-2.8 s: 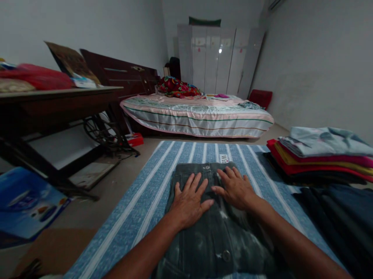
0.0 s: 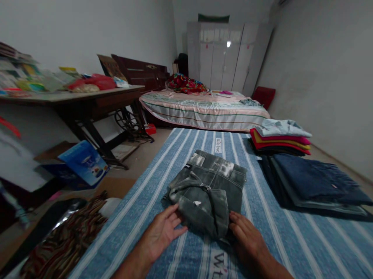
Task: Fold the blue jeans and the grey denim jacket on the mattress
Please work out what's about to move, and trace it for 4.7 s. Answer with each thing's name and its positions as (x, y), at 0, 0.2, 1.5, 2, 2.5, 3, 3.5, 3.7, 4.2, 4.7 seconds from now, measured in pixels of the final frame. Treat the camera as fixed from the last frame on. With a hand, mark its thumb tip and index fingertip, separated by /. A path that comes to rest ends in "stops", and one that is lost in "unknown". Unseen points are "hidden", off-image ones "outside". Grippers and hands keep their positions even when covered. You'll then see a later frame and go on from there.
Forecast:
grey denim jacket: (208, 190) (208, 190) (202, 186) (199, 204) stops
left hand: (179, 207)/(181, 205) (187, 207)/(189, 206) (174, 175)/(174, 171) (201, 156)/(205, 155) (204, 191)/(206, 184) (210, 207)/(208, 194) (211, 180)/(210, 179) (213, 177)/(210, 177) (213, 176)/(213, 177) (210, 173)/(210, 172)
right hand: (238, 234)/(225, 227) (237, 237)/(226, 228) (224, 163)/(227, 169) unknown

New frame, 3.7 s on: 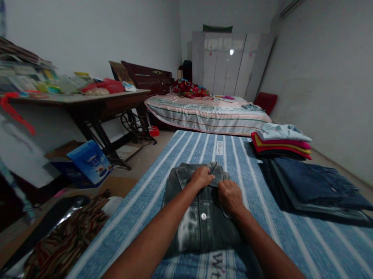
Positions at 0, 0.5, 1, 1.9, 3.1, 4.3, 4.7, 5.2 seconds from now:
left hand: (213, 177)/(211, 177) (213, 176)/(213, 177) (211, 174)/(211, 173) (218, 174)/(218, 170) stops
right hand: (222, 187)/(219, 191) (220, 180)/(223, 178) (217, 185)/(224, 172) (219, 182)/(218, 173) (218, 177)/(220, 176) stops

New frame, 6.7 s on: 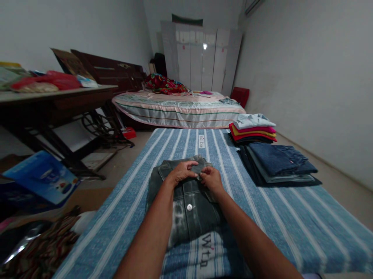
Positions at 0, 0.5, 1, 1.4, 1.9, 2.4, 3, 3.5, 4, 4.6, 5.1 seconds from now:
left hand: (197, 176)/(199, 165) (195, 177)/(199, 163) (193, 176)/(196, 169) (190, 173)/(194, 169) (191, 173)/(190, 173) (188, 172)/(190, 175) (188, 173)/(190, 174) (188, 173)/(190, 173) (171, 173)/(166, 167) (176, 171)/(165, 164) (177, 171)/(167, 166)
right hand: (201, 173)/(201, 172) (200, 170)/(196, 166) (195, 167)/(194, 161) (193, 167)/(194, 160) (192, 168)/(194, 161) stops

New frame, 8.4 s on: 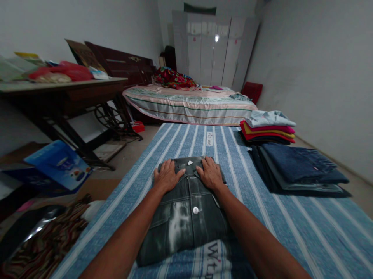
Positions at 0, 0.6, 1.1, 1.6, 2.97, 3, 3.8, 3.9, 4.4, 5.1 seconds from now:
left hand: (183, 169)/(174, 162) (183, 169)/(174, 162) (183, 169)/(174, 162) (187, 177)/(175, 168) (186, 188)/(174, 176) (186, 188)/(174, 176) (173, 178)/(169, 171) (173, 177)/(169, 170) (172, 179)/(168, 169) (176, 182)/(169, 171)
right hand: (197, 167)/(201, 160) (197, 167)/(202, 160) (197, 168)/(202, 161) (197, 169)/(201, 161) (196, 167)/(202, 158) (196, 167)/(202, 158) (194, 168)/(197, 161) (190, 169)/(191, 165) (170, 163)/(174, 163) (171, 165)/(175, 170)

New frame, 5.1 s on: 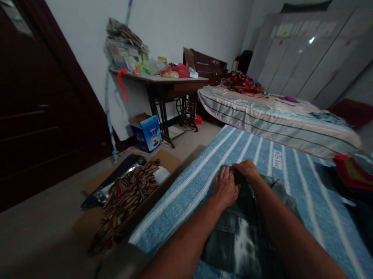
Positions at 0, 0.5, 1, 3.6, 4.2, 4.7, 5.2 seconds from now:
grey denim jacket: (252, 219) (252, 218) (253, 219) (355, 216) outside outside outside
left hand: (240, 185)/(234, 170) (241, 185)/(235, 170) (241, 185)/(235, 170) (298, 179)/(287, 174) outside outside outside
right hand: (234, 164)/(237, 171) (236, 165)/(237, 169) (239, 165)/(239, 165) outside outside outside outside

